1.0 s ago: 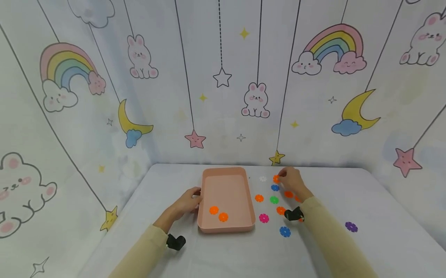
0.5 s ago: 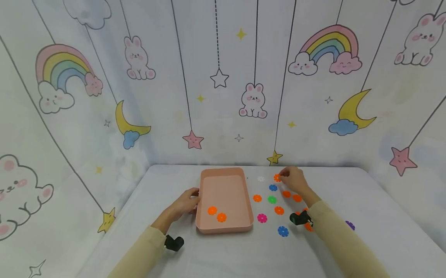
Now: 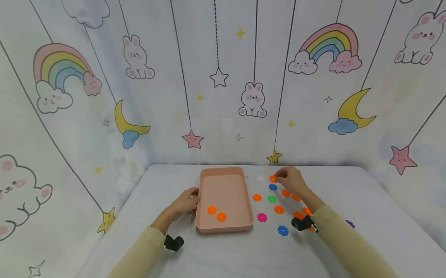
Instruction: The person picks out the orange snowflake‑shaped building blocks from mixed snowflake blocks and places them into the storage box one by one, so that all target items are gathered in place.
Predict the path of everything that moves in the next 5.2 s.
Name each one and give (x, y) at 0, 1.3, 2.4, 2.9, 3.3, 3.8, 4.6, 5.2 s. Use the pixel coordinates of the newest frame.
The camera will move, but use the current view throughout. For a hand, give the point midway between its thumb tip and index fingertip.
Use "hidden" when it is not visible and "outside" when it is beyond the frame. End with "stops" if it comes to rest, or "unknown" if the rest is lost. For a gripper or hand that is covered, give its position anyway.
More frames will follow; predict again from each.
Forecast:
orange snowflake block: (273, 178) (257, 184) (228, 196) (223, 203) stops
right hand: (276, 178) (260, 183) (232, 195) (226, 201) (227, 203) (227, 204) (231, 200) (254, 197)

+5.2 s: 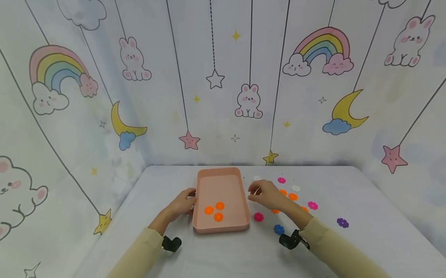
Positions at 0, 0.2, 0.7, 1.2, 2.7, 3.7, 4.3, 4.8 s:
orange snowflake block: (283, 192) (283, 192) (283, 192) (283, 192) (282, 192) (278, 192) (265, 190) (254, 192)
right hand: (250, 196) (259, 194) (278, 189) (286, 189) (285, 193) (282, 192) (269, 190) (258, 193)

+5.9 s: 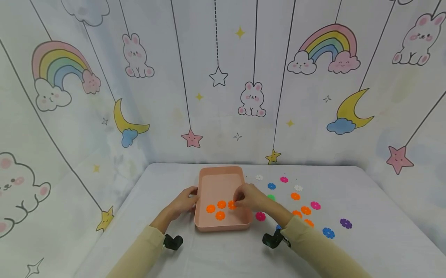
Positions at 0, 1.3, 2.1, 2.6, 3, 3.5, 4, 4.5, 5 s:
right hand: (235, 204) (231, 206) (257, 201) (285, 193) (296, 194) (300, 197) (300, 198) (299, 197) (298, 194)

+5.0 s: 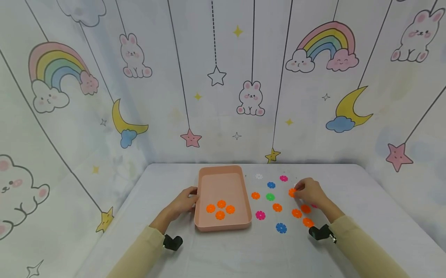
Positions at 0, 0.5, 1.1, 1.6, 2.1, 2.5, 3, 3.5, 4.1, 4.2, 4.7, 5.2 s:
orange snowflake block: (293, 192) (289, 192) (280, 190) (269, 190) (256, 191) (243, 194) (233, 198) stops
right hand: (297, 193) (295, 192) (284, 191) (273, 190) (260, 191) (246, 194) (236, 197) (233, 199) (232, 198) (233, 198) (232, 195) (241, 194)

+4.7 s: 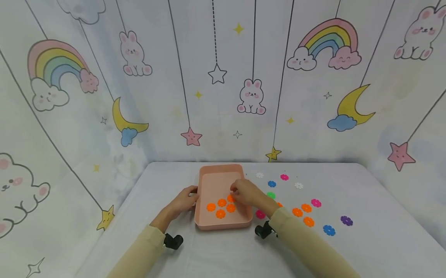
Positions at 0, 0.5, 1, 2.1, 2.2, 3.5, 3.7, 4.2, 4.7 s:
orange snowflake block: (307, 208) (307, 208) (307, 208) (307, 208) (307, 208) (304, 207) (305, 207) (297, 197) (283, 194)
right hand: (233, 194) (242, 193) (263, 193) (309, 203) (310, 205) (309, 208) (310, 207) (300, 197) (287, 194)

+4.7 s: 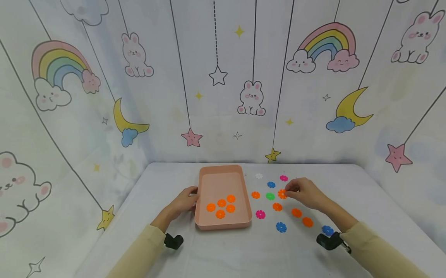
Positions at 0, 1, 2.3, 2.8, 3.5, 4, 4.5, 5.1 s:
orange snowflake block: (283, 194) (258, 191) (227, 188) (222, 192) stops
right hand: (286, 194) (262, 191) (230, 187) (225, 190) (225, 193) (228, 187) (238, 189) (266, 195)

